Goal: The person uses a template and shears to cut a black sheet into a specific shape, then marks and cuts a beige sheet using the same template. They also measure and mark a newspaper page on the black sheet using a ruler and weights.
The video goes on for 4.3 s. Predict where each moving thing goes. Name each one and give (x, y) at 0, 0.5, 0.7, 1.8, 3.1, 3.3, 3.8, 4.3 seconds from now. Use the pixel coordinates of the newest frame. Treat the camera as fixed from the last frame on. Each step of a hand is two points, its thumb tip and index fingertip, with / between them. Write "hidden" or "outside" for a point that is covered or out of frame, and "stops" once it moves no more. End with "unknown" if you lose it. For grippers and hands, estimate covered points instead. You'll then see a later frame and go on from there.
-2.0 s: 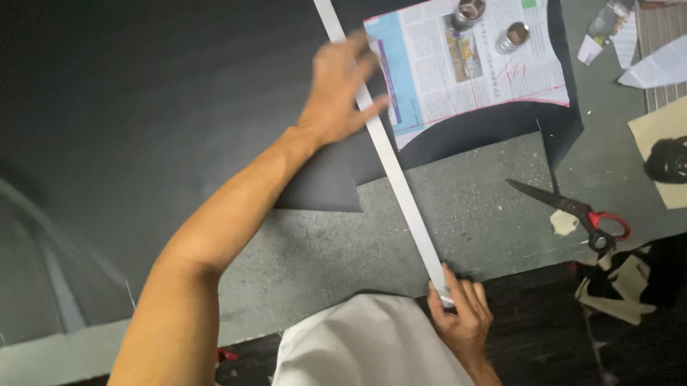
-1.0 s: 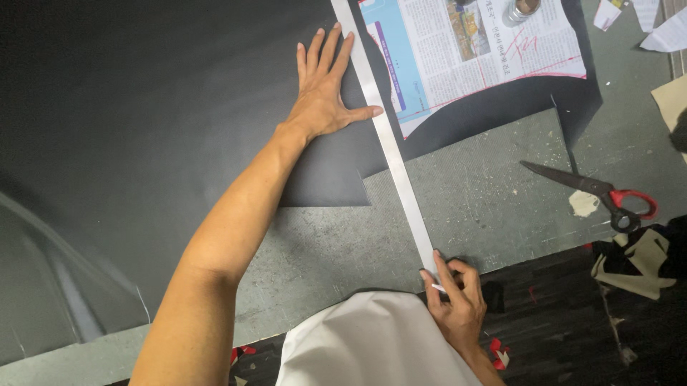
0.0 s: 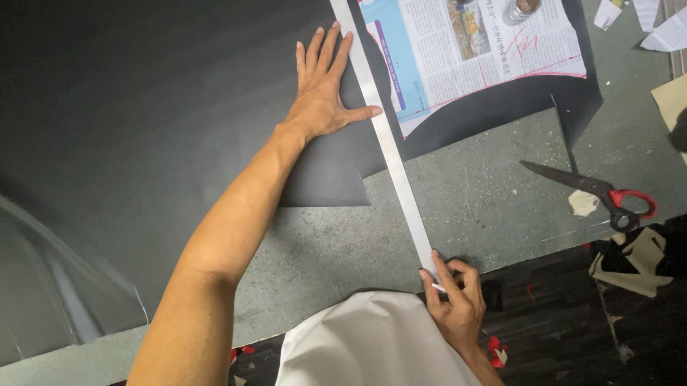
long metal ruler: (381, 127) (380, 125) (382, 122) (374, 92) (345, 100) (325, 109) (264, 109) (281, 150)
white marking pen: (439, 287) (440, 286) (459, 252) (383, 95) (444, 284) (397, 235) outside outside
black tape measure with strap: (680, 132) (680, 132) (680, 132) (680, 132) (680, 132) (680, 132) outside outside
left hand: (378, 119)/(348, 34) (378, 120)/(346, 34) (378, 121)/(345, 34) (381, 120)/(341, 32) (331, 80)/(295, 11) (320, 52)/(285, 3) (294, 161)/(285, 123) outside
right hand: (422, 277)/(434, 255) (423, 278)/(435, 255) (451, 266)/(459, 234) (391, 103)/(384, 85) (453, 299)/(450, 289) (405, 246)/(399, 234) (684, 142)/outside (679, 125)/(649, 106)

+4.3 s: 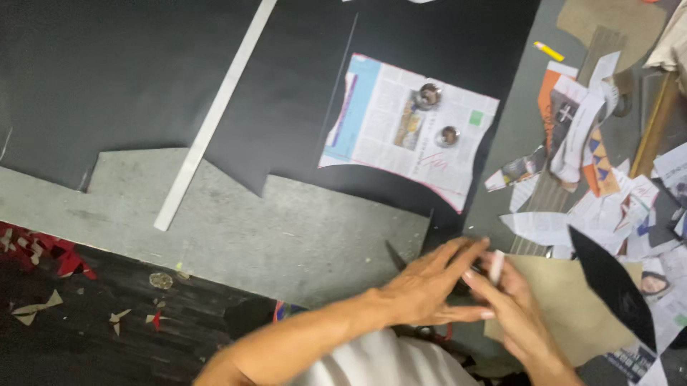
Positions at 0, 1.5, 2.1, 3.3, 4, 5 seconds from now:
white marking pen: (496, 268) hidden (410, 6) (403, 8) outside (526, 49)
black tape measure with strap: (472, 274) (334, 141) (333, 146) (335, 143) (336, 143) (450, 178)
left hand: (479, 308)/(477, 238) (337, 136)/(331, 139) (335, 139)/(330, 143) (336, 139)/(332, 142) (339, 137)/(333, 140) (451, 176)/(442, 173)

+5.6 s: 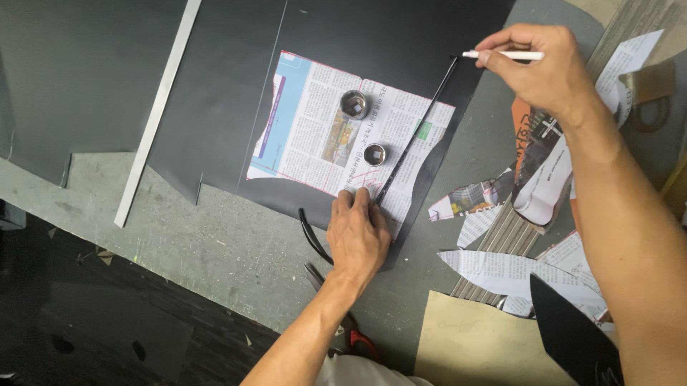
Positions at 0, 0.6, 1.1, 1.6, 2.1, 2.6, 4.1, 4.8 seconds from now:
long metal ruler: (161, 102) (161, 102) (161, 102) (161, 102) (161, 102) (161, 102) (311, 11) (290, 11)
white marking pen: (502, 55) (502, 58) (493, 51) (532, 132) (403, 305) (397, 321) (471, 68) (512, 84)
black tape measure with strap: (370, 213) (370, 212) (368, 211) (347, 257) (131, 222) (114, 92) (109, 108) (109, 108)
left hand: (374, 209)/(367, 204) (374, 211)/(368, 201) (375, 211)/(369, 200) (359, 251)/(358, 242) (160, 202)/(129, 175) (155, 107)/(143, 90) (247, 10)/outside (256, 21)/outside
right hand: (481, 59)/(480, 49) (482, 63)/(479, 53) (479, 59)/(478, 49) (509, 117)/(504, 106) (389, 298)/(397, 278) (376, 309)/(398, 291) (449, 90)/(448, 60) (499, 97)/(494, 81)

